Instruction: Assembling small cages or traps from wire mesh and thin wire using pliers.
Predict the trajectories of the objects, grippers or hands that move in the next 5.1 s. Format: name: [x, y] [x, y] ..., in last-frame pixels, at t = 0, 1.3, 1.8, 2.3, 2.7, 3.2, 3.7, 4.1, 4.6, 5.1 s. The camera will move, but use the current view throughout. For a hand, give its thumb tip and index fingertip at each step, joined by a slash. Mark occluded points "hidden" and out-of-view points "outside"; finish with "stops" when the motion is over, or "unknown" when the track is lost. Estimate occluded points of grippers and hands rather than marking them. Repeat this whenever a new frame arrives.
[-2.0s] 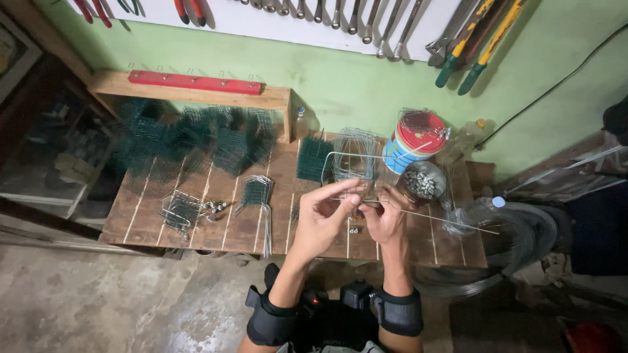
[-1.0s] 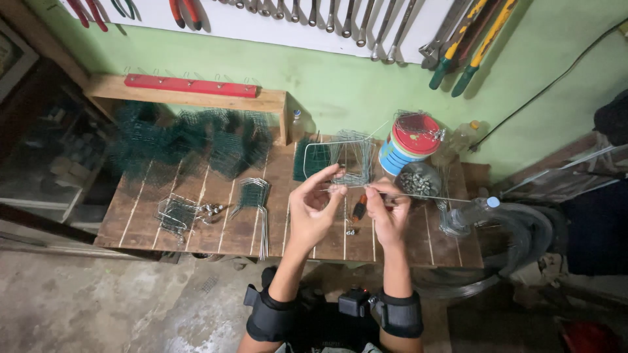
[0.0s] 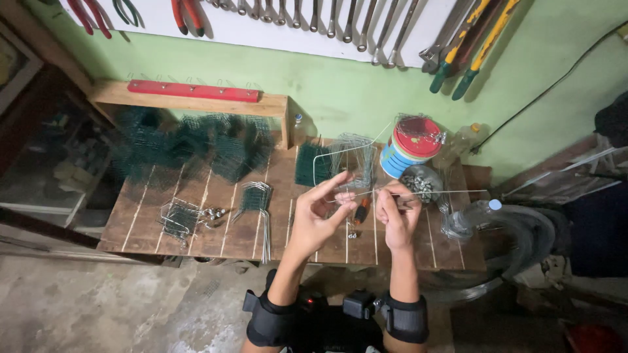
bent silver wire frame with long tail: [351, 182] [361, 189] [375, 202] [389, 200] [339, 168] [345, 167] [347, 163] [348, 164] [342, 163] [339, 167]
small wire mesh panel: [345, 203] [347, 212] [340, 209] [342, 206] [337, 208] [338, 209] [338, 207] [339, 206] [338, 209] [336, 213]
small red-handled pliers: [401, 204] [398, 203] hidden hidden hidden hidden hidden hidden hidden [388, 199]
left hand: [352, 205]/[347, 172] [361, 215]/[338, 163] [337, 200]/[338, 184] [347, 212]/[351, 201] [320, 188]/[314, 186] [332, 192]/[332, 181] [332, 190]/[334, 178] [330, 188]/[335, 177] [325, 185]/[334, 178] [316, 182]/[323, 190]
right hand: [386, 194]/[383, 195] [383, 195]/[378, 198] [384, 193]/[383, 197] [392, 184]/[390, 188] [374, 190]/[369, 185] [364, 193]/[362, 193] [372, 190]/[368, 193] [372, 189]/[367, 188] [380, 187]/[374, 188] [373, 191]/[368, 192]

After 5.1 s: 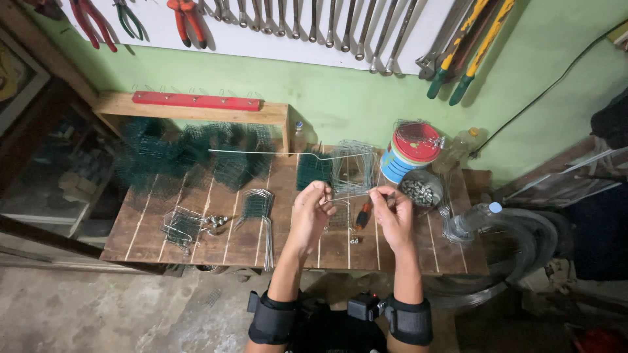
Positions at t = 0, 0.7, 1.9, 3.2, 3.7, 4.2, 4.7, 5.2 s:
bent silver wire frame with long tail: [341, 171] [345, 177] [357, 185] [354, 173] stops
left hand: [319, 185]/[326, 193] [333, 193]/[335, 196] [350, 207]/[346, 208] [340, 201]/[336, 186] [335, 195]/[330, 185] [331, 191]/[307, 167] [350, 202]/[347, 175] [349, 201]/[346, 177]
right hand: [375, 194]/[370, 195] [386, 191]/[379, 188] [419, 184]/[397, 192] [404, 187]/[393, 192] [384, 192]/[376, 194] stops

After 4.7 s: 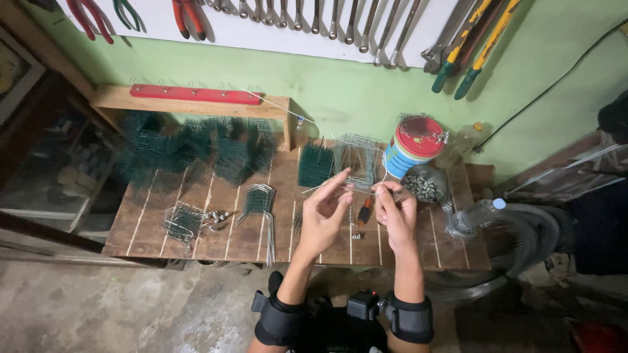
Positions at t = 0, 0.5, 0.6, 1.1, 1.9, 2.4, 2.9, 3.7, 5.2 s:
bent silver wire frame with long tail: [351, 165] [353, 165] [354, 165] [354, 165] [347, 166] [356, 166] [344, 171] [346, 167] [346, 180]
small wire mesh panel: [342, 210] [344, 210] [345, 210] [346, 210] [344, 209] [342, 209] [349, 209] [356, 189] [350, 196]
left hand: [351, 199]/[348, 172] [350, 198]/[348, 173] [350, 198]/[348, 172] [352, 199]/[348, 174] [345, 193]/[340, 182] [332, 187]/[328, 175] [349, 199]/[356, 183] [346, 194]/[347, 168] [349, 204]/[355, 180]
right hand: [380, 189]/[375, 190] [383, 189]/[376, 191] [383, 189]/[376, 191] [386, 189]/[378, 191] [376, 191]/[370, 193] [381, 192]/[373, 193] [378, 200]/[372, 204] [356, 200]/[361, 190] [353, 208]/[365, 194]

